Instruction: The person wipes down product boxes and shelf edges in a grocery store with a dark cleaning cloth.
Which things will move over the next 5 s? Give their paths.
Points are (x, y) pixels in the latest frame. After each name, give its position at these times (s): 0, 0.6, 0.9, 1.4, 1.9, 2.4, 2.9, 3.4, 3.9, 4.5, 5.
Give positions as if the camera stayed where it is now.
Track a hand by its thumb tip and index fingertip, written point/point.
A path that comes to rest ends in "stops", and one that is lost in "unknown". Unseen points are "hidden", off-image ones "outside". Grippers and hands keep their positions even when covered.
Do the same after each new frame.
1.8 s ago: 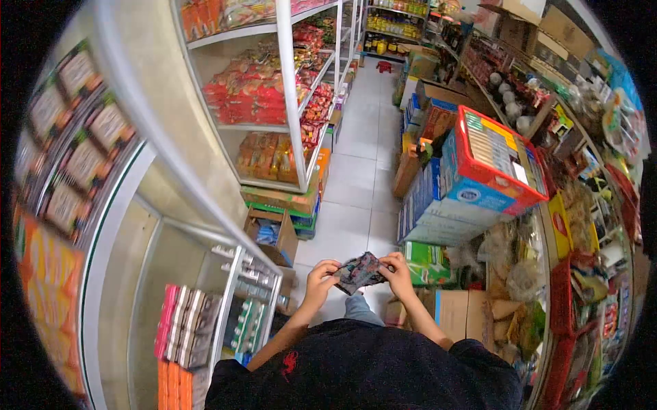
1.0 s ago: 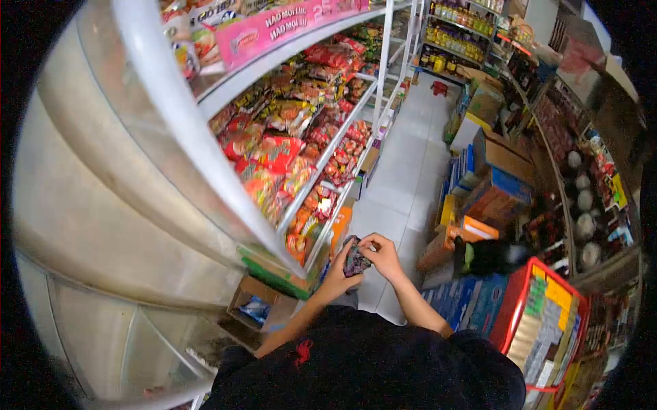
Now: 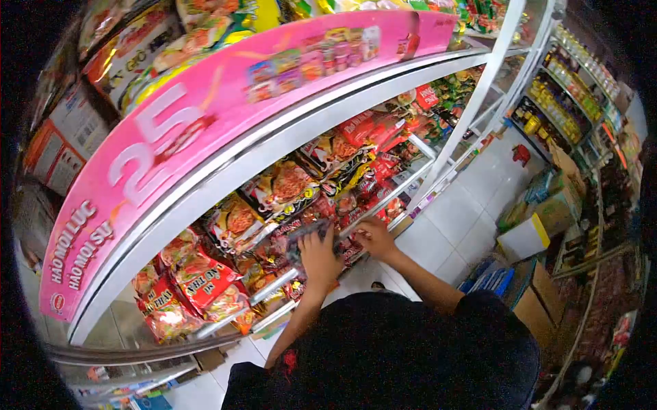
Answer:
dark cleaning cloth: (311, 242) (333, 228) (313, 242) (329, 228) (362, 216) (362, 210) (365, 212) (326, 240) (331, 239) (321, 244) (381, 200)
left hand: (336, 251)/(332, 225) (353, 214)/(332, 206) (335, 234)/(315, 224) (348, 222)/(330, 212) (377, 217)/(364, 202) (377, 204)/(360, 193) (377, 203)/(361, 193) (339, 219)/(319, 216) (347, 225)/(329, 217) (335, 222)/(317, 221) (363, 201)/(352, 199)
right hand: (357, 235)/(358, 231) (449, 146)/(452, 140) (434, 123)/(440, 116) (453, 130)/(460, 112) (448, 125)/(452, 110) (433, 134)/(434, 122) (436, 129)/(436, 121) (447, 121)/(446, 115) (448, 114)/(444, 108) (448, 169)/(446, 167) (391, 202)/(391, 186)

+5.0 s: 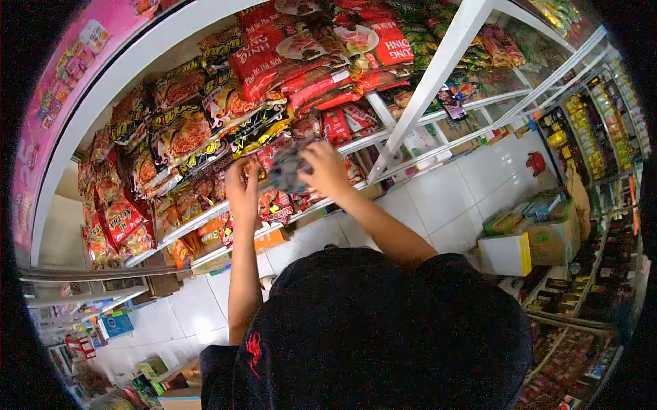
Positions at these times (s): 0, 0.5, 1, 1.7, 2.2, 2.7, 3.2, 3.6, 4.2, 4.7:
dark cleaning cloth: (291, 167) (283, 170) (298, 167) (361, 136) (353, 138) (341, 146) (329, 154) (294, 163) (234, 181) (249, 186)
left hand: (254, 166)/(249, 161) (251, 182)/(235, 168) unknown
right hand: (305, 172)/(307, 153) (288, 174)/(300, 154) (305, 163)/(312, 150) (356, 134)/(364, 123) (357, 135)/(349, 122) (346, 146)/(338, 130) (333, 154)/(326, 137) (335, 162)/(328, 151) (447, 91)/(444, 83) (444, 93)/(447, 85)

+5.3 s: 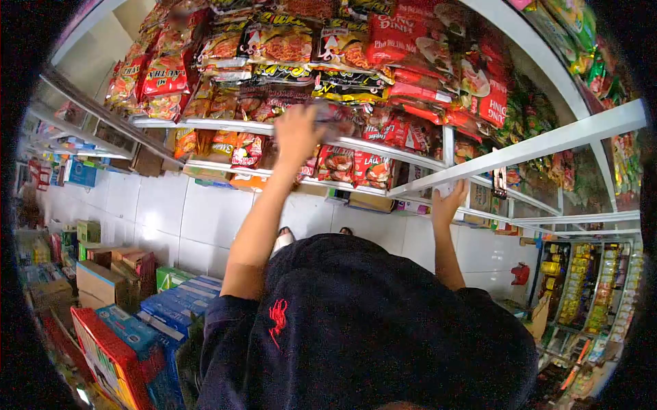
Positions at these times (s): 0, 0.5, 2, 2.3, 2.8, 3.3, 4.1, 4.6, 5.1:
dark cleaning cloth: (316, 121) (288, 121) (405, 160) (344, 149) (368, 161) (270, 154) (157, 134) (200, 133) (282, 160)
left hand: (321, 127)/(309, 106) (296, 119)/(279, 112) (288, 118)/(291, 100) (286, 119)/(287, 103) (245, 131)/(238, 110) (272, 169)/(260, 143) (146, 133)/(155, 123) (179, 129)/(188, 114) (264, 145)/(279, 144)
right hand: (435, 190)/(460, 177) (368, 165)/(391, 141) (399, 147)/(414, 151) (349, 143)/(366, 144) (385, 161)/(377, 153) (273, 159)/(269, 153) (296, 134)/(299, 116) (295, 134)/(300, 115) (285, 167)/(295, 147)

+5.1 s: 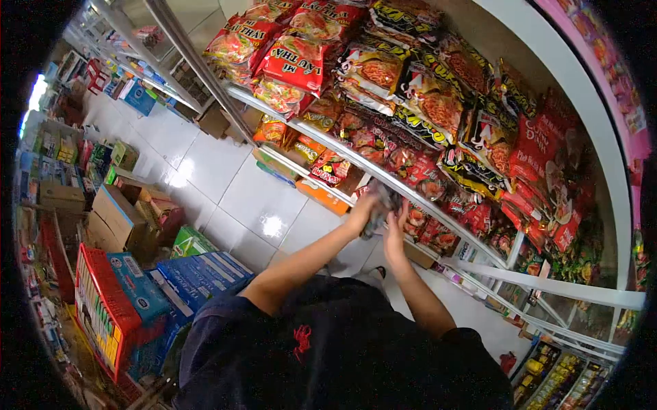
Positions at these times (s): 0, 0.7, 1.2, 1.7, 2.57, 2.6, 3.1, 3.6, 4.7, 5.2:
dark cleaning cloth: (380, 208) (456, 205) (423, 194) (488, 238) (322, 116) (323, 115) (375, 256) (484, 231) (481, 222) (446, 205)
left hand: (371, 187)/(382, 189) outside (413, 180)/(411, 173) (388, 167)/(398, 150) (384, 186)/(390, 174) (383, 186)/(390, 174) (381, 185)/(390, 175) (376, 187)/(391, 176) (375, 190)/(391, 177) (366, 179)/(378, 168)
right hand: (381, 217)/(395, 199) (470, 202)/(464, 193) (428, 200)/(426, 189) (483, 240)/(484, 233) (363, 136)/(351, 127) (366, 142)/(353, 132) (383, 258)/(377, 237) (483, 247)/(491, 228) (469, 231)/(479, 224) (434, 212)/(445, 201)

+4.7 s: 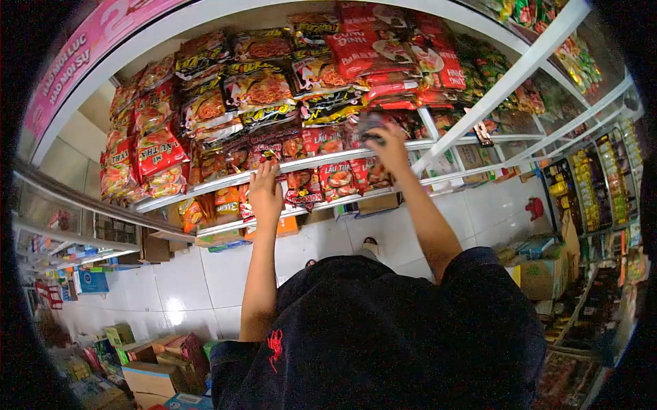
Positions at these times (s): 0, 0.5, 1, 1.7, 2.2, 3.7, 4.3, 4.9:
dark cleaning cloth: (371, 130) (330, 144) (234, 158) (345, 143) (358, 140) outside (118, 13) hidden
left hand: (274, 183)/(276, 165) (261, 181)/(262, 168) (228, 192)/(223, 178) stops
right hand: (368, 145)/(371, 133) (327, 157)/(327, 143) (239, 167)/(238, 153) (345, 155)/(348, 140) (359, 151)/(362, 137) outside (131, 37)/(107, 25) unknown

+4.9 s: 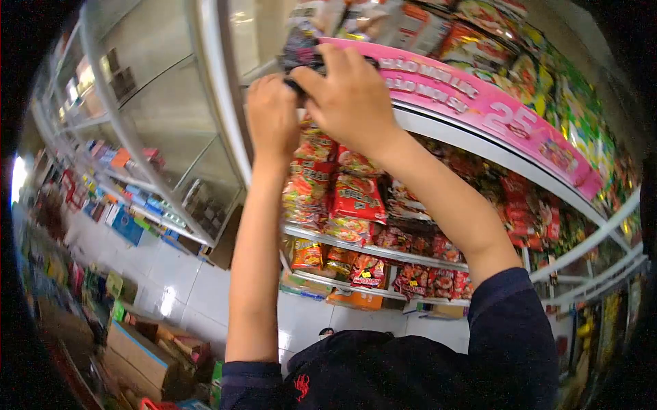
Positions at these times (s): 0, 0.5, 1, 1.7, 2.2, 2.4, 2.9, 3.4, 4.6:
dark cleaning cloth: (311, 59) (517, 128) (606, 209) (607, 207) (607, 223) (592, 215) (573, 195) (525, 157) (286, 42)
left hand: (293, 88)/(291, 86) (288, 79)/(286, 71) (279, 80)/(270, 71) (278, 83)/(270, 72) (276, 79)/(267, 73) (278, 81)/(270, 71) (308, 78)/(271, 62) (506, 176)/(532, 165) (286, 56)/(278, 51)
right hand: (314, 94)/(306, 75) (511, 148)/(518, 133) (605, 210)/(610, 205) (603, 206)/(609, 202) (601, 219)/(606, 221) (585, 218)/(594, 216) (562, 200)/(575, 193) (537, 190)/(534, 156) (544, 161)/(542, 155)

